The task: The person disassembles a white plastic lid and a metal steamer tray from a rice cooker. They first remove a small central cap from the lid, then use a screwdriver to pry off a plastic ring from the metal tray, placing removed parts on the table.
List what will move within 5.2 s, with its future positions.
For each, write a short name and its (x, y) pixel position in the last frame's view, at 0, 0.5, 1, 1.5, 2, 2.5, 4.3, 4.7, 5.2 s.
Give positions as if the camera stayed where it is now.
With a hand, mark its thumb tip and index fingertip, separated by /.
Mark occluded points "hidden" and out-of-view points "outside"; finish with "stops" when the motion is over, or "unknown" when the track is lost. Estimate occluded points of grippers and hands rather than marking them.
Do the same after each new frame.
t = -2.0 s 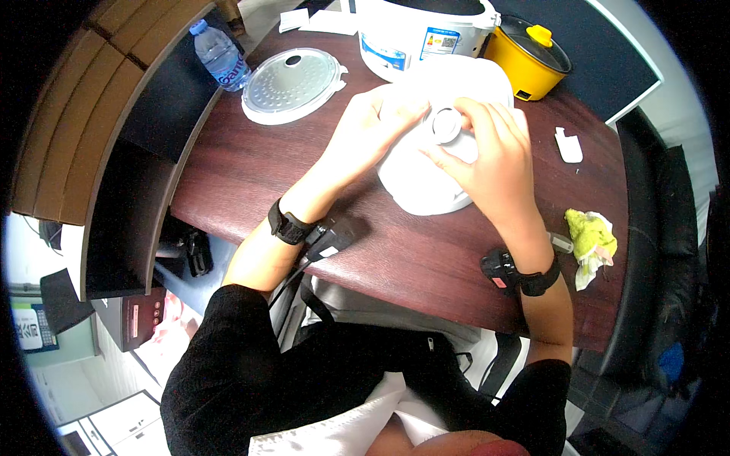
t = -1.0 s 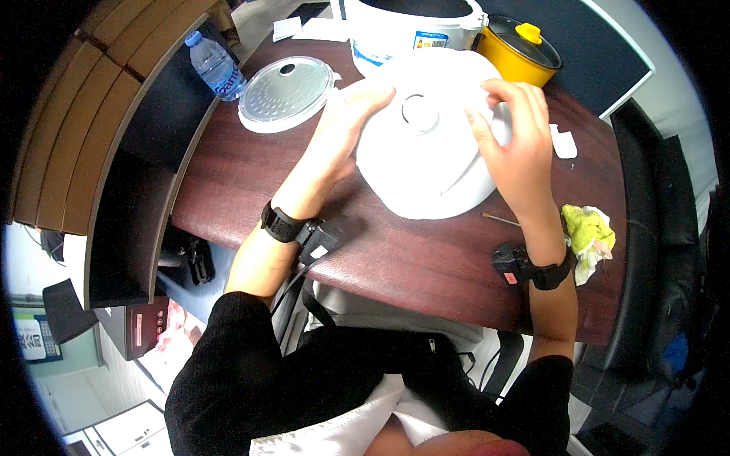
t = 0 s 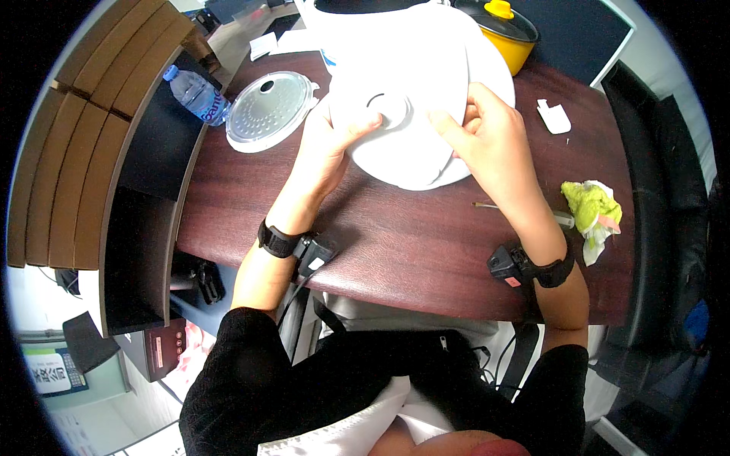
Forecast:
white plastic rice cooker lid: (420, 98) (422, 87) (427, 100) (429, 94) (408, 93) (423, 119) (418, 153) (413, 151) (461, 147)
left hand: (377, 118)/(370, 90) (391, 118)/(368, 85) (378, 117)/(374, 98) (388, 125)/(386, 108) (392, 131)/(377, 100) (400, 165)/(408, 134) (292, 121)/(294, 115) (250, 129)/(235, 118) (241, 130)/(240, 138)
right hand: (430, 114)/(457, 124) (427, 121)/(456, 117) (435, 114)/(459, 116) (440, 116)/(466, 114) (437, 123)/(458, 117) (530, 95)/(529, 100) (539, 208)/(547, 191) (479, 177)/(473, 197) (523, 186)/(509, 187)

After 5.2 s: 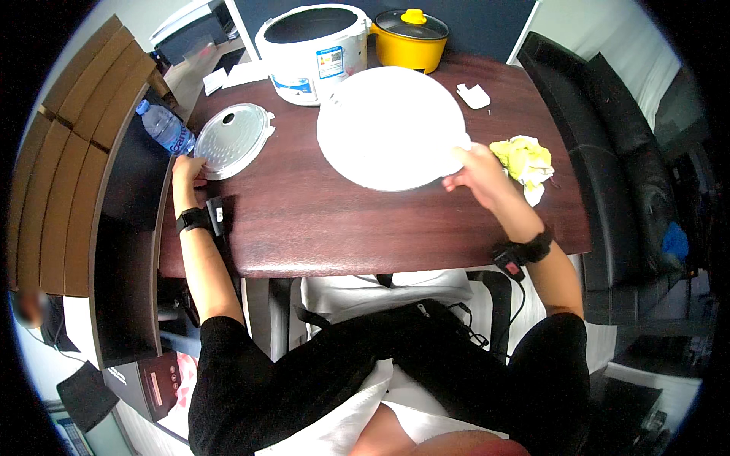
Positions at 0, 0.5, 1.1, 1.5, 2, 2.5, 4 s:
white plastic rice cooker lid: (391, 129) (542, 91) (530, 101) stops
round metal steamer tray with plastic ring: (233, 141) (248, 145) (275, 138) (302, 115) (333, 106) (361, 102) (364, 86)
screwdriver with gray and white handle: (466, 167) (466, 167) (466, 167) (466, 167) (467, 165) (433, 123) (407, 114)
left hand: (204, 159)/(203, 167) (213, 156)/(211, 162) (225, 134)/(221, 125) (260, 109)/(255, 89) (328, 104)/(320, 78) (375, 84)/(359, 54) (371, 76)/(362, 49)
right hand: (450, 147)/(440, 153) (569, 121)/(564, 124) (553, 125)/(548, 130) (556, 124)/(572, 115) (470, 176)/(474, 160) (444, 120)/(430, 131) (403, 102)/(411, 131)

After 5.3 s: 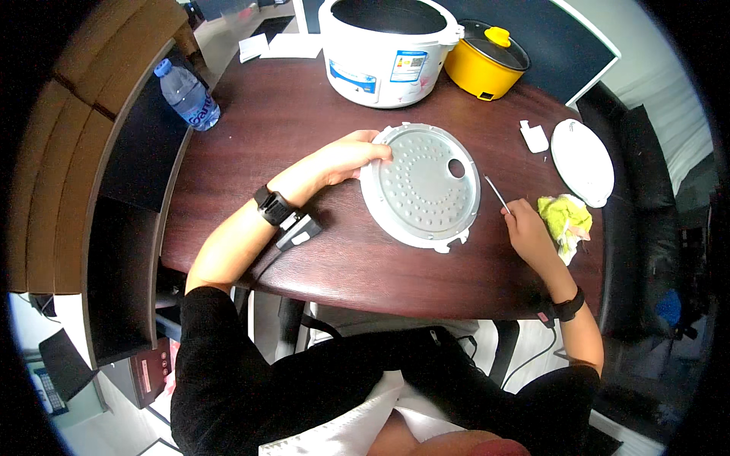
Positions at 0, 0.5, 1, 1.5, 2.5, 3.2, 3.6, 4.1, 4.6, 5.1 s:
round metal steamer tray with plastic ring: (421, 186) (420, 186) (425, 188) (411, 189) (420, 184) (462, 116) (456, 116) (459, 118) stops
screwdriver with gray and white handle: (506, 209) (510, 219) (510, 219) (510, 219) (510, 219) (535, 181) (505, 168) stops
left hand: (391, 158)/(397, 150) (388, 152)/(403, 152) (396, 158)/(415, 158) (366, 154)/(377, 150) (383, 156)/(396, 152) (461, 101)/(457, 81) (465, 97)/(457, 72) (474, 101)/(461, 74) (474, 102)/(461, 71) (476, 102)/(461, 82)
right hand: (509, 214)/(509, 211) (586, 285)/(586, 286) (526, 329)/(506, 337) (523, 306)/(505, 308) (524, 340)/(526, 347) (535, 194)/(524, 192) (512, 175)/(494, 177) (513, 180)/(493, 183) (510, 180)/(491, 184) unknown

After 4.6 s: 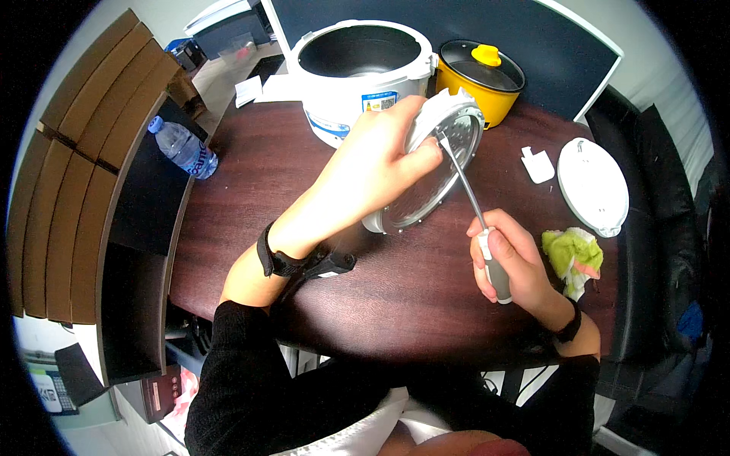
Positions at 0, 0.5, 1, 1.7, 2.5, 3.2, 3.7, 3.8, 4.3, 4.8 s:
round metal steamer tray with plastic ring: (427, 165) (429, 165) (433, 167) (432, 166) (437, 166) (437, 166) (451, 146) (453, 142) (452, 114) (457, 123)
screwdriver with gray and white handle: (481, 223) (485, 225) (490, 227) (498, 224) (501, 232) (500, 230) (495, 235) (496, 237) (496, 239) (512, 204)
left hand: (440, 146)/(428, 109) (442, 147)/(428, 123) (437, 157)/(429, 116) (435, 154)/(433, 110) (437, 159)/(431, 113) (437, 157)/(427, 111) (441, 156)/(435, 105) (440, 153)/(438, 103) (436, 148)/(432, 92) (442, 152)/(439, 94)

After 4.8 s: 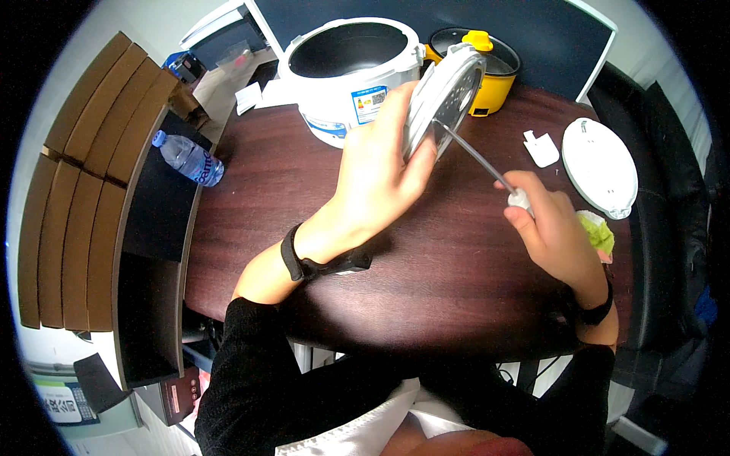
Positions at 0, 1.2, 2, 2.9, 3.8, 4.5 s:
round metal steamer tray with plastic ring: (441, 109) (437, 104) (437, 103) (441, 115) (438, 122) (438, 132)
screwdriver with gray and white handle: (509, 188) (494, 215) (499, 218) (502, 209) (504, 208) (507, 203)
right hand: (504, 207)/(503, 188) (510, 215)/(474, 239) (505, 223)/(476, 239) (504, 217)/(482, 229) (497, 221)/(484, 224) (500, 218)/(497, 212)

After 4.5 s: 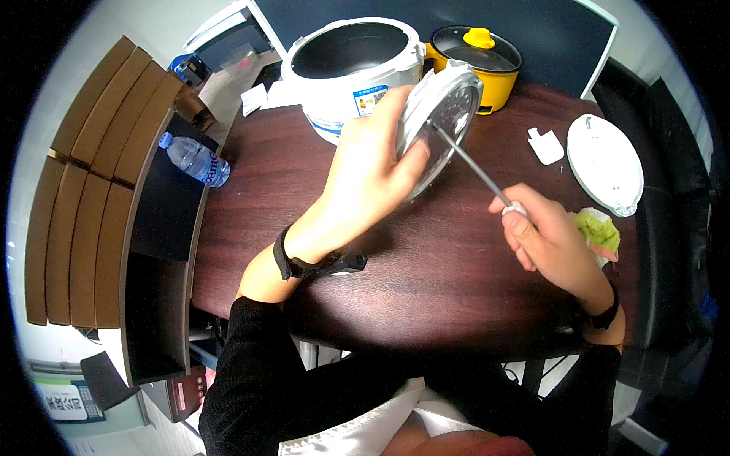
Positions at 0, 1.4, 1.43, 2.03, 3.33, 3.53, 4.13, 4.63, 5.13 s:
round metal steamer tray with plastic ring: (438, 130) (415, 124) (410, 124) (412, 114) (405, 137) stops
screwdriver with gray and white handle: (504, 199) (507, 190) (504, 196) (479, 212) stops
left hand: (424, 145)/(415, 90) (404, 128)/(392, 81) (400, 125)/(388, 80) (406, 132)/(396, 92) (400, 132)/(396, 101) (396, 132)/(393, 96) (396, 132)/(390, 94) (398, 125)/(387, 84) (395, 127)/(388, 87)
right hand: (502, 215)/(500, 210) (500, 213)/(511, 200) (498, 216)/(509, 203) (466, 196)/(473, 185) (413, 119)/(421, 112) (409, 119)/(417, 107) (407, 126)/(417, 115) (507, 131)/(517, 139) (524, 144)/(528, 151)

